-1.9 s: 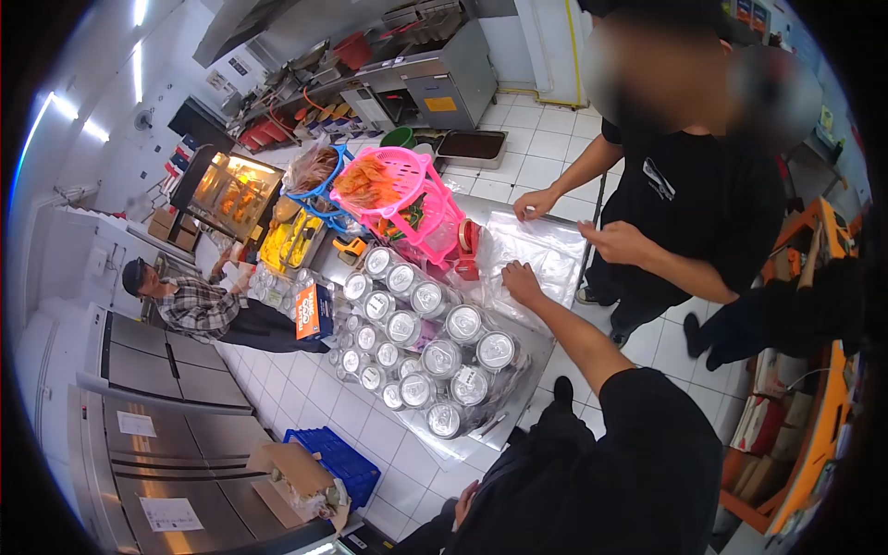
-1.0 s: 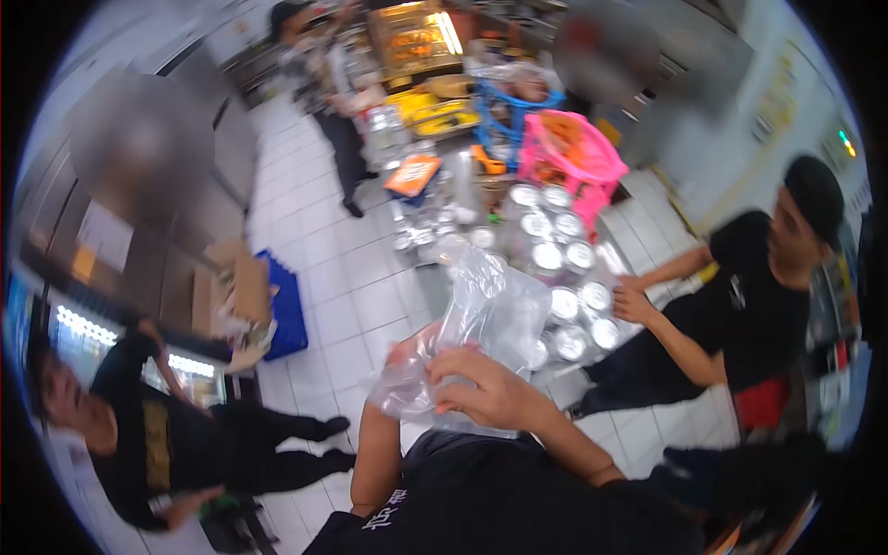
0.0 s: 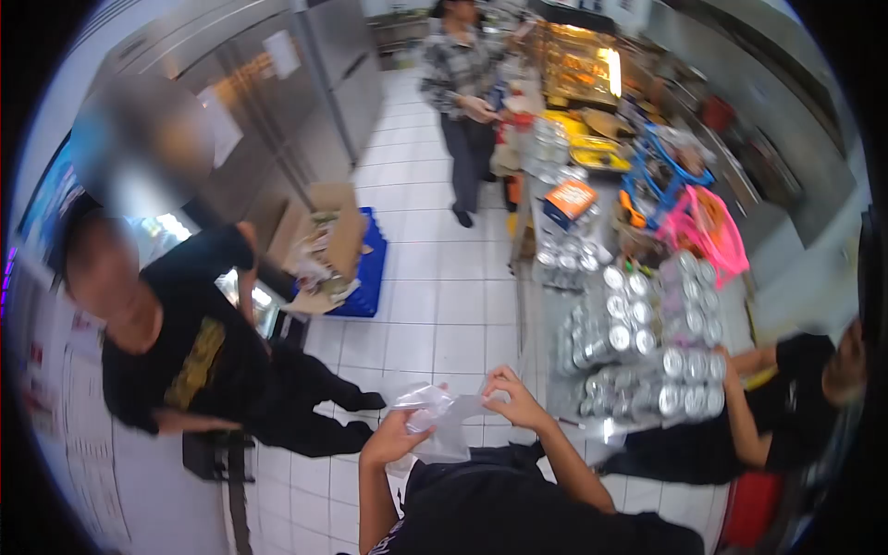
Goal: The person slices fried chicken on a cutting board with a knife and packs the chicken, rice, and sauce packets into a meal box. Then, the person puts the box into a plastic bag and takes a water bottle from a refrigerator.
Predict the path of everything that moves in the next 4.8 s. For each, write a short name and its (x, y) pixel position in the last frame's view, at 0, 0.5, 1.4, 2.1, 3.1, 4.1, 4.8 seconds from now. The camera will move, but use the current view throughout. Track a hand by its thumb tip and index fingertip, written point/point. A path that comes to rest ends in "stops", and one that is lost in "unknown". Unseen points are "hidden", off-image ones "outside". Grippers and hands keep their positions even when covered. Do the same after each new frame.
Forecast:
clear plastic bag: (437, 419) (378, 392) (429, 227) (434, 213) (450, 200) (483, 176) (495, 132)
orange meal box: (569, 201) (569, 201) (569, 201) (569, 201) (569, 201) (573, 198) (499, 175)
left hand: (438, 432)/(435, 404) (371, 389)/(366, 376) (411, 224)/(422, 200) (429, 203)/(429, 203) (445, 173)/(450, 173) (480, 161)/(490, 151) (504, 137)/(521, 132)
right hand: (483, 403)/(484, 395) (411, 380)/(410, 377) (457, 236)/(454, 237) (443, 206)/(456, 205) (472, 214)/(479, 214) (569, 203)/(578, 221) (501, 176)/(522, 180)

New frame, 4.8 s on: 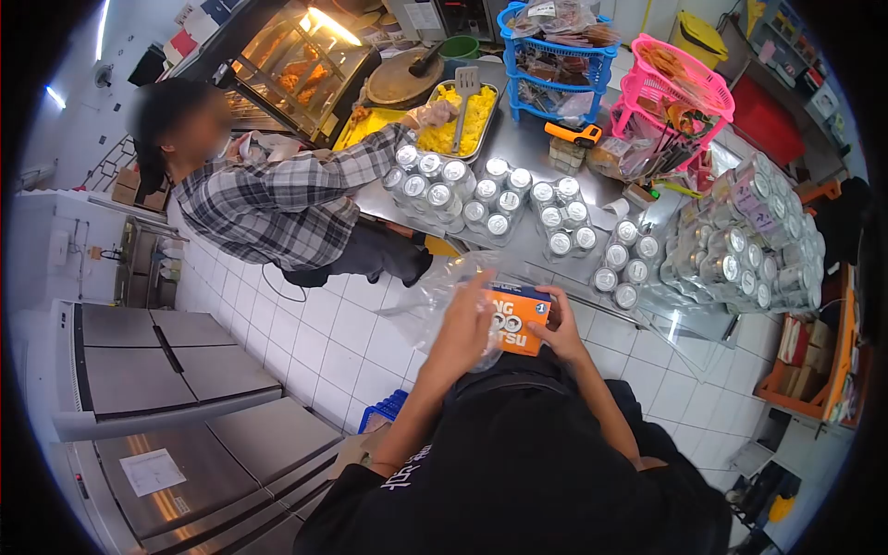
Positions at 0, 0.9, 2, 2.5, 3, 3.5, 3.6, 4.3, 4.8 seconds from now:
clear plastic bag: (451, 305) (501, 298) (570, 178) (556, 155) (609, 215) (650, 279) hidden hidden hidden
orange meal box: (511, 319) (506, 284) (580, 174) (576, 186) (611, 220) (641, 275) hidden hidden hidden
left hand: (490, 307)/(486, 267) (511, 249)/(538, 239) (527, 134)/(521, 101) (534, 95)/(532, 70) (529, 130)/(536, 112) (630, 391)/(628, 395) (608, 397)/(608, 395) (638, 460)/(634, 459) (666, 474)/(662, 469)
right hand: (527, 326)/(537, 290) (551, 290)/(565, 244) (627, 212)/(649, 194) (633, 162)/(637, 146) (587, 205)/(595, 185) (580, 387)/(589, 383) (563, 408)/(565, 401) (527, 422)/(525, 413) outside

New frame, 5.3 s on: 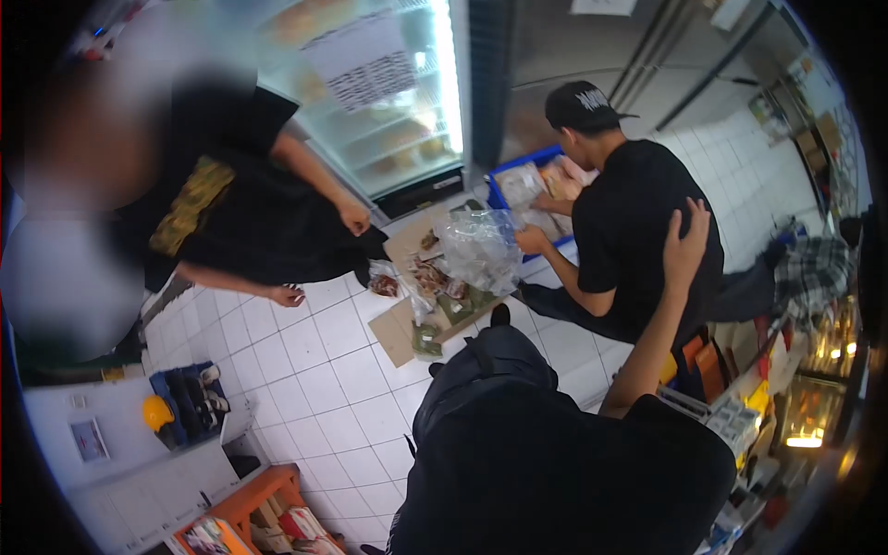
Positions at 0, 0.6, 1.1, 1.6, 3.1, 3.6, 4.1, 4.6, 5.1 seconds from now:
glass refrigerator door: (364, 72) (364, 72) (364, 72) (364, 72) (451, 29) (490, 20) (435, 18) (354, 48) (321, 96)
water bottle with blue cap: hidden hidden hidden hidden hidden hidden outside (217, 236) (355, 496)
left hand: (427, 420)/(426, 414) (417, 283)/(421, 282) (404, 138)/(390, 125) (335, 107)/(338, 101) (400, 181)/(449, 169) outside outside (209, 225)/(204, 224) (340, 498)/(343, 496)
right hand: (678, 211)/(689, 198) (520, 301)/(513, 298) (687, 201)/(695, 179) (685, 215)/(689, 192) (445, 118)/(448, 110) (517, 152)/(506, 144) (498, 177)/(486, 200) (388, 177)/(387, 196) (263, 152)/(271, 142)

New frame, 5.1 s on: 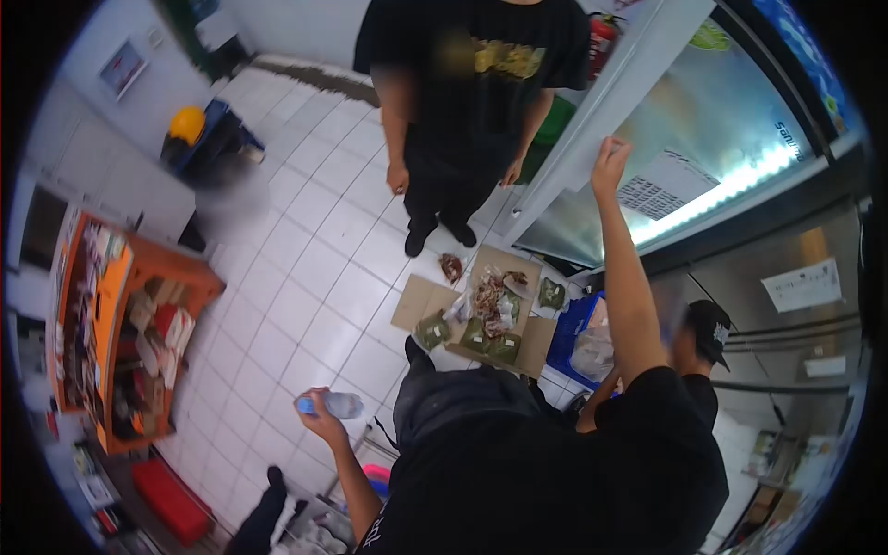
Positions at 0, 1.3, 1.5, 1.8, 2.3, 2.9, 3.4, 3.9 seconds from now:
glass refrigerator door: (666, 169) (605, 521) hidden hidden hidden hidden hidden hidden
water bottle with blue cap: (330, 405) (461, 532) outside outside outside outside outside outside
left hand: (314, 392)/(317, 393) (474, 551)/(456, 549) outside outside outside outside outside outside
right hand: (607, 137)/(612, 139) (462, 510)/(447, 504) (474, 547)/(447, 537) outside outside outside outside outside

